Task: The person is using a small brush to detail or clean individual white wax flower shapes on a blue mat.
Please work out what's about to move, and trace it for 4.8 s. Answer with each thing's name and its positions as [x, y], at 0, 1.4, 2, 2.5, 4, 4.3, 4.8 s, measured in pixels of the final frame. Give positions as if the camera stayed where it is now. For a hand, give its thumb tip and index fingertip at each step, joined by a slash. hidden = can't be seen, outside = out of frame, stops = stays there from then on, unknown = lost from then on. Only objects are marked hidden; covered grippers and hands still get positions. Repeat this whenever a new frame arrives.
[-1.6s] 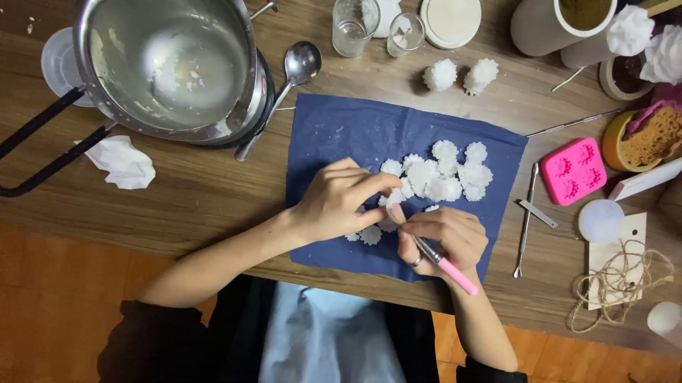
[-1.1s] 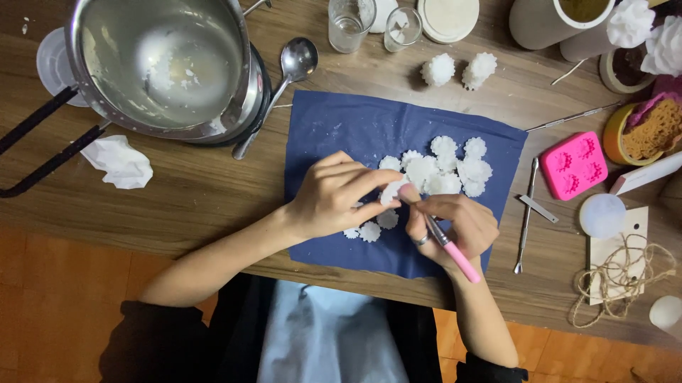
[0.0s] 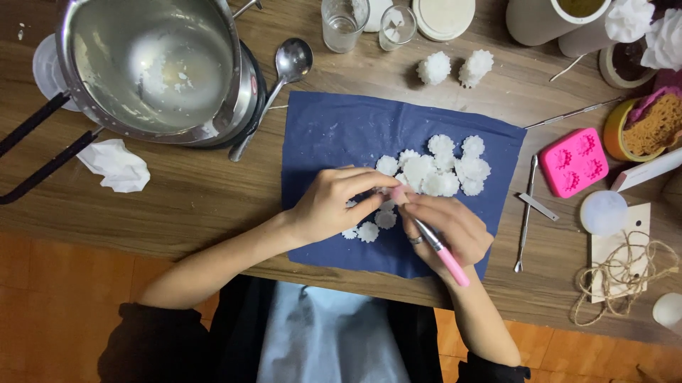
pink-handled brush: [430, 237] [452, 236] hidden hidden [438, 224] stops
white wax flower: [384, 191] [383, 184] hidden hidden [384, 173] stops
left hand: [385, 191]/[402, 185] [386, 186]/[388, 172] unknown
right hand: [404, 207]/[404, 210] [413, 203]/[419, 201] [433, 242]/[435, 270] [407, 166]/[412, 177] [401, 187]/[407, 184] stops

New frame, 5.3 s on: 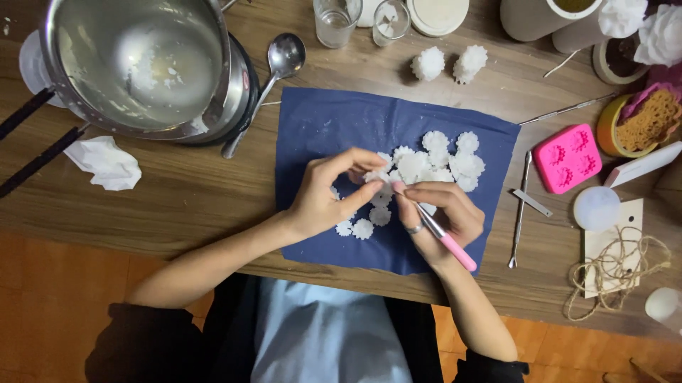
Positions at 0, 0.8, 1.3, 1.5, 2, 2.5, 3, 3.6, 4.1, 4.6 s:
pink-handled brush: [435, 228] [467, 294] [460, 264] [457, 250] [447, 208] [401, 235] [395, 237] [405, 178] [555, 39] [534, 42]
white wax flower: [377, 177] hidden hidden hidden hidden hidden [358, 196] [417, 124] [480, 46] [467, 44]
left hand: [381, 182]/[383, 165] [356, 268]/[357, 278] unknown
right hand: [398, 195]/[408, 193] [498, 291]/[405, 311] unknown

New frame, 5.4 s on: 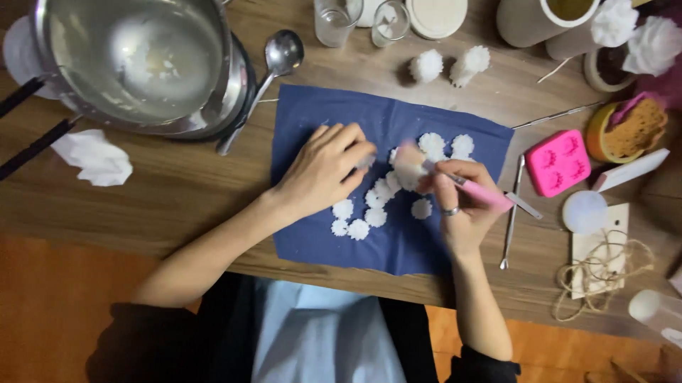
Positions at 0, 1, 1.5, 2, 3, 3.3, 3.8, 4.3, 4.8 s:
pink-handled brush: [453, 179] [410, 199] [407, 211] [409, 212] [416, 206] [431, 200] [421, 207] [423, 212] [405, 207]
left hand: [363, 169]/[368, 156] [370, 169]/[385, 127] [374, 167]/[390, 140] [372, 170]/[392, 139] [376, 164]/[386, 153] [377, 165]/[385, 162] [374, 164]/[381, 159] [371, 156]/[386, 142] [370, 154]/[371, 143]
right hand: [432, 172]/[436, 168] [398, 193]/[398, 189] [391, 205]/[391, 200] [395, 208]/[391, 203] [401, 200]/[401, 196] [417, 182]/[414, 187] [405, 199]/[409, 192] [406, 198]/[405, 199] [388, 195]/[388, 191]

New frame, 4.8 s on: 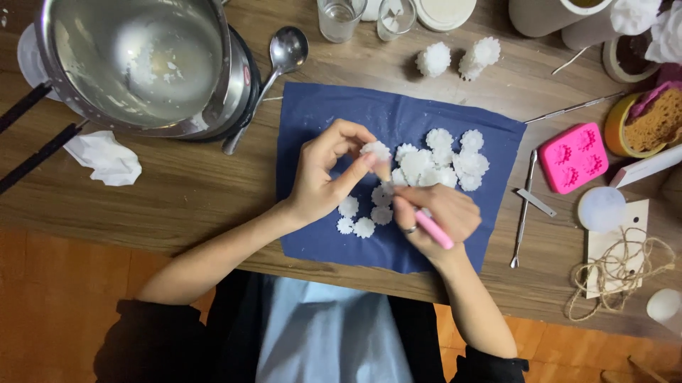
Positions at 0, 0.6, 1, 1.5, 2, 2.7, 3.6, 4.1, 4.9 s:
pink-handled brush: [413, 207] [426, 205] [421, 204] [419, 204] [624, 174] [453, 170] [445, 171] [444, 179] [425, 193]
white wax flower: [375, 153] [373, 145] [372, 153] [367, 140] [370, 138] [370, 143] stops
left hand: [376, 154]/[378, 143] [371, 162]/[376, 130] [385, 170]/[368, 141] [375, 156]/[367, 127] [361, 147]/[365, 121] [374, 150]/[373, 138] [370, 146]/[369, 138] [374, 150]/[370, 133] [377, 154]/[374, 138]
right hand: [395, 195]/[396, 191] [423, 212]/[415, 195] [416, 202]/[407, 191] [417, 207]/[406, 197] [569, 214]/[588, 160] [456, 174]/[464, 164] [446, 169]/[453, 165] [439, 186]/[453, 182] [422, 197]/[423, 193]

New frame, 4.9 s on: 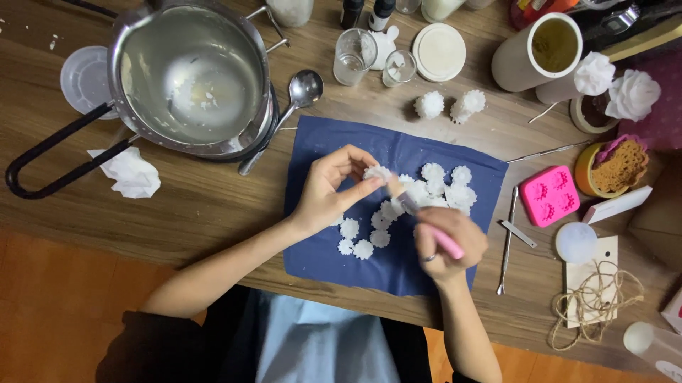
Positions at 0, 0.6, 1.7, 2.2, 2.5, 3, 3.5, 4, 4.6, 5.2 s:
pink-handled brush: [422, 218] [421, 217] [468, 222] [507, 135] [494, 129] [501, 124] [476, 106] [504, 108] [496, 109] [476, 102]
white wax flower: [376, 174] [375, 173] [450, 122] [486, 98] [481, 95] hidden hidden hidden hidden hidden
stack of white wax flowers: [467, 106] [467, 106] [467, 106] [467, 106] [467, 106] [467, 106] [466, 110] [490, 116] [485, 118] [469, 112]
left hand: [381, 181]/[378, 167] [380, 183]/[376, 170] [407, 264]/[412, 238] unknown
right hand: [419, 221]/[420, 218] [418, 223]/[418, 220] [467, 191]/[459, 182] [504, 111]/[500, 110] [495, 106]/[490, 105] [465, 128]/[498, 84] [466, 129]/[468, 98] [487, 124]/[492, 99] [487, 124]/[487, 106] [478, 108]/[473, 105]

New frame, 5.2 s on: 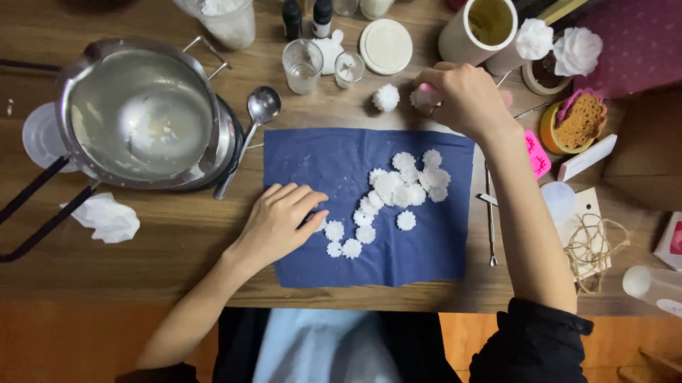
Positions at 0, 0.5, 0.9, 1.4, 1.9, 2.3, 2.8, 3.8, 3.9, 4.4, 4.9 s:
pink-handled brush: [428, 88] [427, 91] [457, 88] [447, 92] [447, 92] [453, 90] [434, 88] [462, 85] [466, 87] [466, 94] [451, 215]
stack of white wax flowers: [424, 99] [423, 101] [445, 99] [442, 103] [442, 102] [442, 98] [425, 98] [441, 99] stops
left hand: [323, 210]/[323, 202] [324, 210]/[323, 201] [325, 214]/[324, 201] [324, 213]/[323, 201] [324, 213]/[324, 201] [324, 213]/[323, 202] [323, 213]/[322, 201] [321, 212]/[321, 200] [321, 211]/[321, 200] [328, 240]/[328, 212] [330, 232]/[330, 216]
right hand: [431, 94]/[426, 92] [428, 100]/[418, 92] [457, 97]/[444, 87] [450, 107]/[464, 104] [450, 97]/[466, 103] [456, 99]/[453, 104] [431, 94]/[423, 86] [448, 107]/[445, 79] [452, 108]/[452, 81] [449, 119]/[444, 71] [457, 211]/[440, 204]

